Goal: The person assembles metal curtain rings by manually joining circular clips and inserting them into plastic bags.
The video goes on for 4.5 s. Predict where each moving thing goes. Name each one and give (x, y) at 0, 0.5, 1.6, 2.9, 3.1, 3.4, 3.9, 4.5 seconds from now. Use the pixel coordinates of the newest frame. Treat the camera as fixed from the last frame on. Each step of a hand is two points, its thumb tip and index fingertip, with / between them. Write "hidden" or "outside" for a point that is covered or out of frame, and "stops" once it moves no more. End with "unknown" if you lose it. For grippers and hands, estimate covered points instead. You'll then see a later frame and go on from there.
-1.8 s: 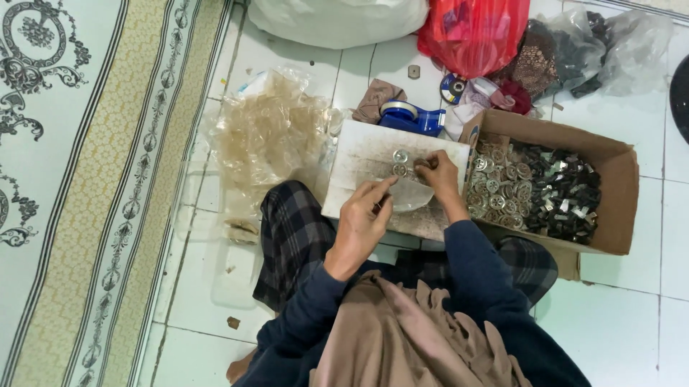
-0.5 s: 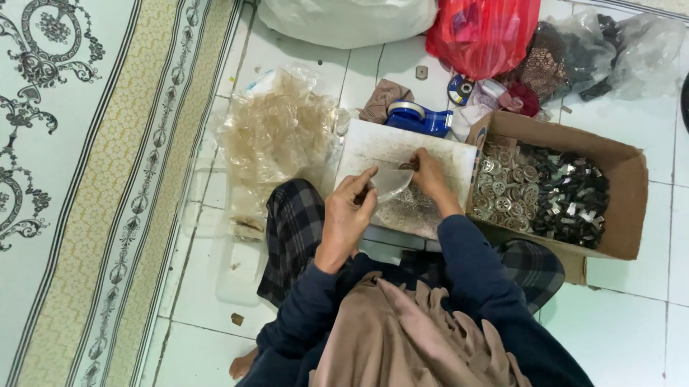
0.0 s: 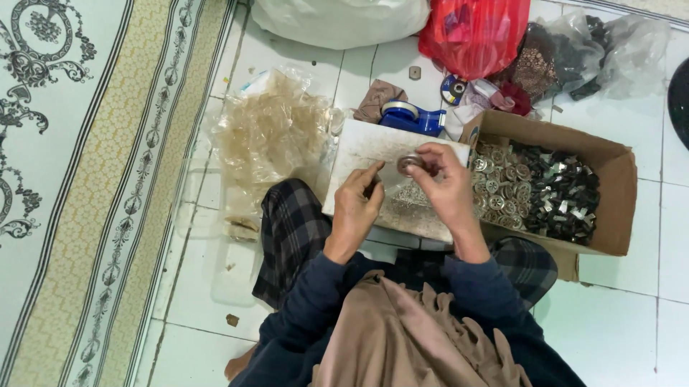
small clear plastic bag: (396, 187) (388, 162) (431, 146) (448, 154) (443, 166) (440, 169) (436, 180) (433, 178)
bunch of metal rings: (410, 163) (383, 174) (406, 186) (410, 189) (402, 199) (404, 197) (397, 199) (389, 211)
left hand: (378, 182)/(378, 159) (371, 176)/(371, 153) (409, 194)/(413, 197) (412, 195)/(408, 177) (398, 187)/(403, 183) (397, 191)/(405, 187) (393, 193)/(404, 192) (386, 195)/(394, 194)
right hand: (407, 168)/(419, 150) (369, 192)/(384, 162) (440, 154)/(464, 119) (446, 155)/(451, 150) (456, 150)/(465, 140) (457, 148)/(495, 112) (467, 152)/(477, 158) (483, 160)/(502, 167)

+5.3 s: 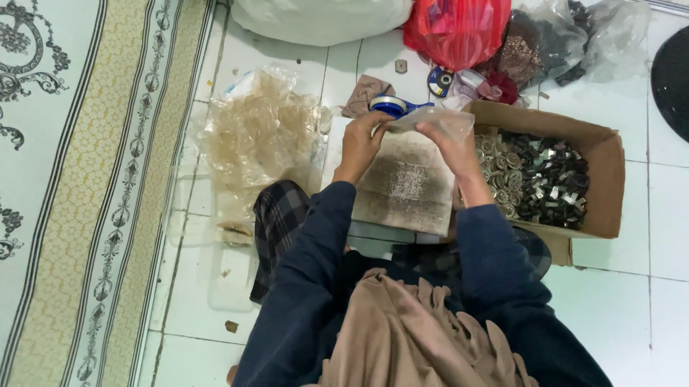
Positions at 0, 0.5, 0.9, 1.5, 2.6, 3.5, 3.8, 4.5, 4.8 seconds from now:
small clear plastic bag: (428, 121) (399, 176) (399, 175) (399, 174) (399, 169) (400, 169) (401, 167) (400, 160) (399, 157)
bunch of metal rings: (391, 174) (395, 155) (397, 160) (397, 165) (398, 164) (399, 164) (400, 164) (400, 156) (399, 153)
left hand: (386, 123)/(395, 118) (381, 203)/(392, 190) (382, 192)/(382, 192) (395, 213)/(400, 194) (384, 191)/(389, 189) (384, 183)/(385, 181) (389, 181)/(387, 179) (384, 171)/(390, 170) (383, 168)/(387, 169)
right hand: (406, 127)/(417, 119) (410, 204)/(404, 195) (411, 196)/(409, 196) (411, 180)/(416, 192) (407, 188)/(410, 184) (406, 192)/(411, 178) (411, 181)/(414, 180) (428, 121)/(429, 117) (423, 110)/(426, 108)

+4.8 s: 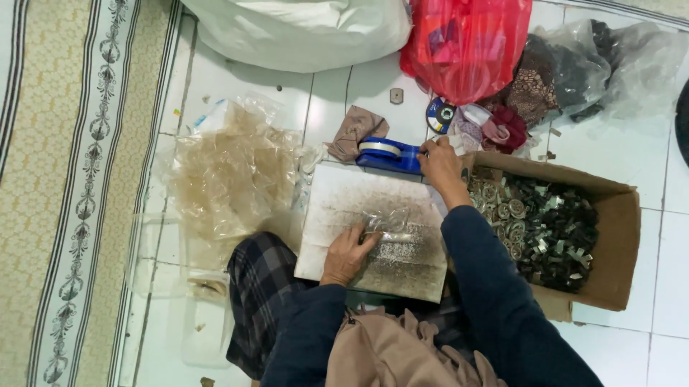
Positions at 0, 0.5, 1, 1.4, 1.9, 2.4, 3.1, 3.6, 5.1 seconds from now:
small clear plastic bag: (389, 225) (390, 225) (390, 224) (390, 224) (391, 226) (383, 224) (391, 226) (312, 258) (212, 291)
bunch of metal rings: (389, 219) (391, 219) (391, 219) (391, 219) (392, 221) (380, 224) (387, 229) (308, 262) hidden
left hand: (370, 238)/(375, 236) (371, 235)/(376, 234) (372, 236)/(379, 234) (372, 236)/(377, 234) (374, 237)/(379, 235) (375, 241)/(377, 241) (380, 250)/(378, 244) (301, 261)/(287, 244) (349, 246)/(354, 230)
right hand: (419, 156)/(422, 152) (417, 159)/(417, 156) (446, 157)/(442, 148) (438, 166)/(441, 154) (425, 199)/(428, 181) (394, 235)/(381, 210) (390, 239)/(409, 215) (298, 276)/(310, 258) (384, 228)/(379, 221)

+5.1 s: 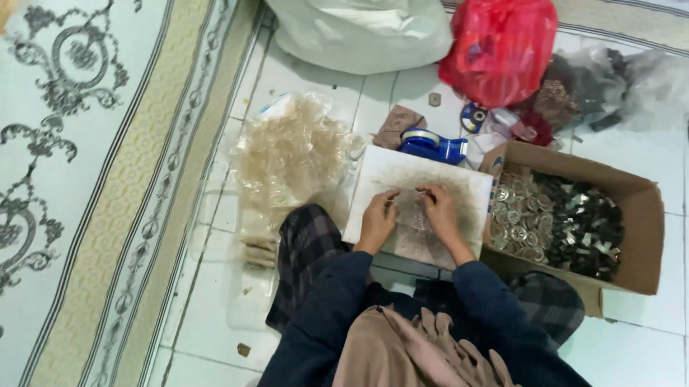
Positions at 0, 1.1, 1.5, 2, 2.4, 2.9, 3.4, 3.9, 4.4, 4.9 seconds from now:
pinkish-brown cloth: (398, 125) (388, 118) (402, 195) (431, 217) (426, 216) (442, 223) (424, 209) (368, 152) (366, 170) (372, 166)
left hand: (393, 205)/(398, 190) (421, 201)/(427, 197) (386, 187)/(400, 188) (460, 218)/(453, 221) (449, 219)/(445, 206) (476, 218)/(461, 208) (435, 212)/(442, 210) (379, 155)/(376, 144) (436, 155)/(423, 132) (495, 243)/(500, 225)
right hand: (423, 195)/(419, 188) (399, 107)/(402, 111) (419, 200)/(423, 186) (457, 224)/(449, 210) (459, 248)/(441, 235) (448, 252)/(449, 234) (445, 242)/(448, 231) (436, 240)/(436, 233) (487, 238)/(486, 229) (523, 232)/(527, 222)

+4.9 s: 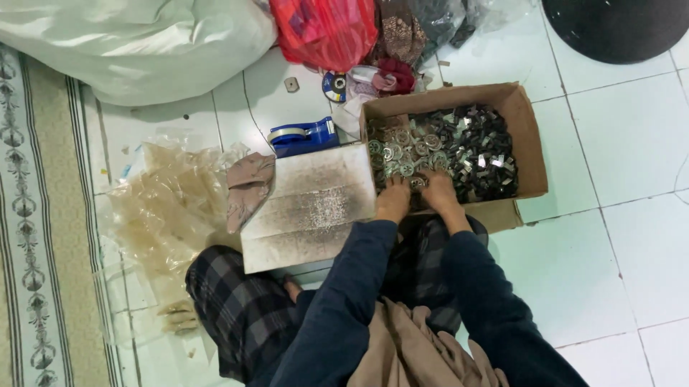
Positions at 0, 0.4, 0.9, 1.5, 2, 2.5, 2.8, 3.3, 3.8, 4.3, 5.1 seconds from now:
metal curtain ring: hidden hidden hidden (317, 183) (308, 186) (306, 182) (304, 186) stops
metal curtain ring: hidden hidden (419, 177) (346, 179) (309, 190) (316, 180) stops
metal curtain ring: hidden hidden hidden hidden hidden hidden hidden hidden hidden (362, 189) (305, 199)
metal curtain ring: hidden hidden hidden hidden hidden hidden hidden hidden hidden (374, 185) (320, 190)
left hand: (405, 202)/(405, 182) (404, 189)/(404, 183) (404, 188)/(408, 186) (319, 187)/(309, 175) (298, 195)/(290, 184) (295, 191)/(292, 182) (290, 200)/(291, 187) (363, 185)/(361, 170) (388, 186)/(392, 173) (364, 191)/(362, 177) (330, 194)/(331, 182)
right hand: (420, 184)/(421, 172) (419, 191)/(416, 178) (424, 184)/(418, 172) (352, 181)/(351, 172) (303, 194)/(309, 188) (316, 184)/(320, 180) (331, 182)/(329, 176) (379, 177)/(378, 169) (403, 177)/(407, 162) (388, 178)/(394, 177) (359, 184)/(357, 177)

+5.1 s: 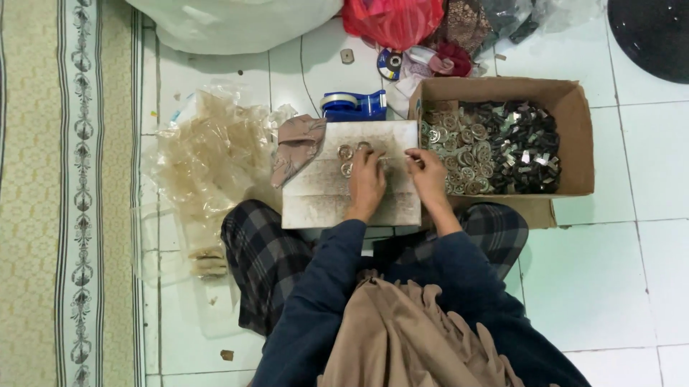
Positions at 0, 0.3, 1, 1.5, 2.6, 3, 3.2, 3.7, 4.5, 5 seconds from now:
metal curtain ring: hidden hidden hidden hidden hidden (444, 160) (435, 160) (350, 184) stops
metal curtain ring: hidden hidden hidden hidden (464, 160) (470, 156) (471, 155) (367, 182) stops
left hand: (380, 164)/(383, 152) (439, 177)/(440, 166) (435, 171)/(435, 171) (444, 174)/(441, 164) (439, 168)/(440, 167) (441, 160)/(445, 150) (436, 159)/(437, 151) (348, 179)/(349, 174) (439, 182)/(440, 184) (434, 180)/(436, 184)
right hand: (409, 159)/(408, 151) (454, 164)/(454, 155) (461, 167)/(461, 164) (465, 163)/(469, 161) (470, 156)/(474, 156) (481, 157)/(484, 157) (478, 158)/(482, 157) (369, 180)/(373, 174) (453, 178)/(451, 171) (477, 159)/(478, 159)

